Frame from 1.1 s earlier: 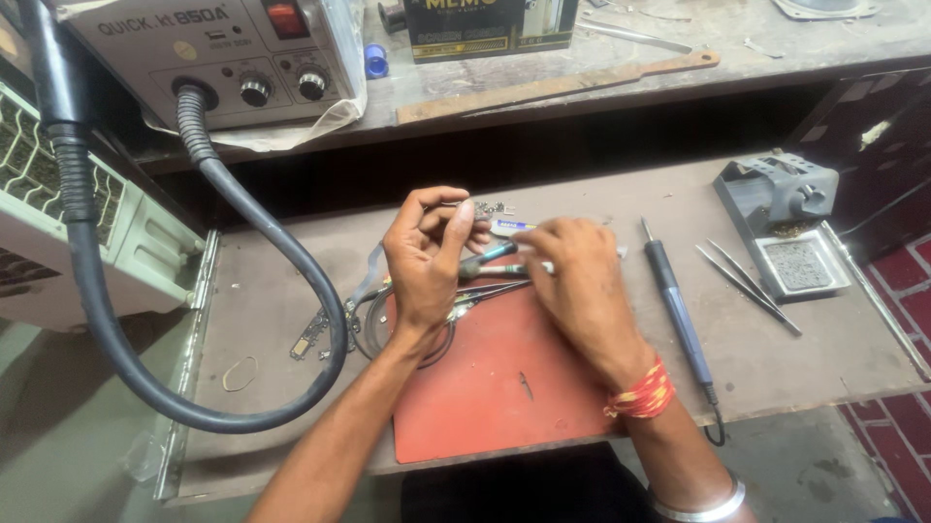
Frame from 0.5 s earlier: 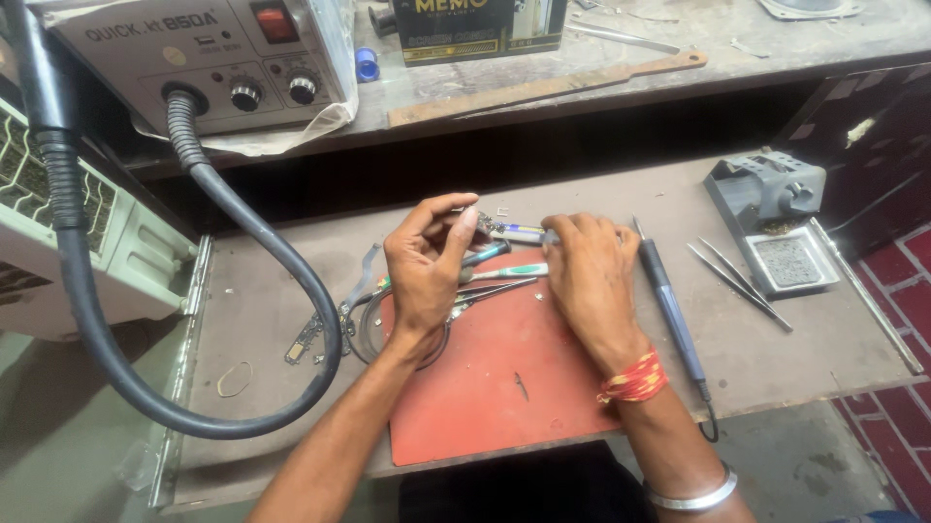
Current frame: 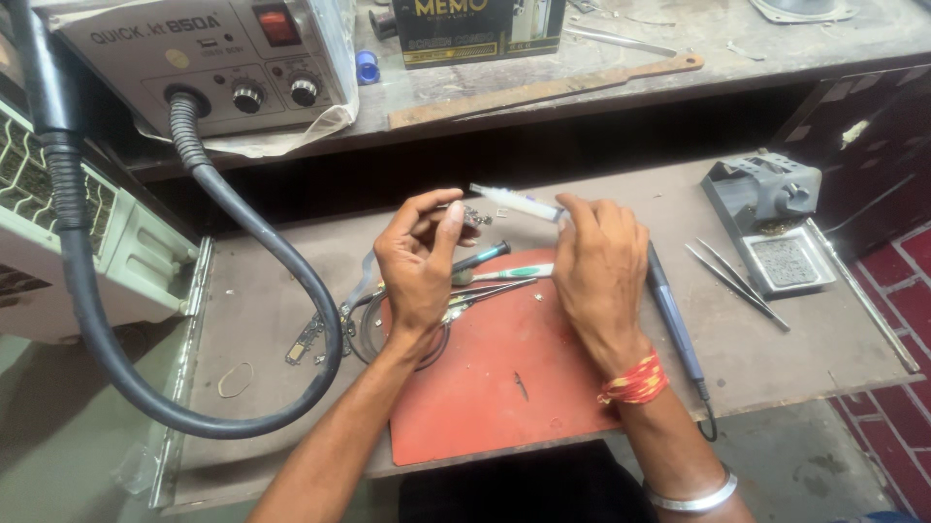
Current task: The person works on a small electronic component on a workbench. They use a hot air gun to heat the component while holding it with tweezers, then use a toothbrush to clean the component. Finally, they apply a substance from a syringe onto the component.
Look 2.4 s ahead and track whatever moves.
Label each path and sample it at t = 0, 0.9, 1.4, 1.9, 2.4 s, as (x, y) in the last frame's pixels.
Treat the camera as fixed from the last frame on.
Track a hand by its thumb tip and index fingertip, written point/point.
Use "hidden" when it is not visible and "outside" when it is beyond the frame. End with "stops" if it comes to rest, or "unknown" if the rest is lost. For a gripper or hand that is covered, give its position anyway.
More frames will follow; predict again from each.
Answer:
syringe with blue label: (547, 214) (551, 209) (588, 205) (675, 198) (666, 210)
left hand: (459, 210)/(461, 194) (452, 207)/(455, 195) (458, 210)/(460, 196) (472, 215)/(467, 195) (489, 232)/(489, 212)
right hand: (567, 224)/(563, 200) (561, 214)/(561, 182) (568, 239)/(580, 184) (688, 189)/(651, 189) (793, 208)/(672, 226)

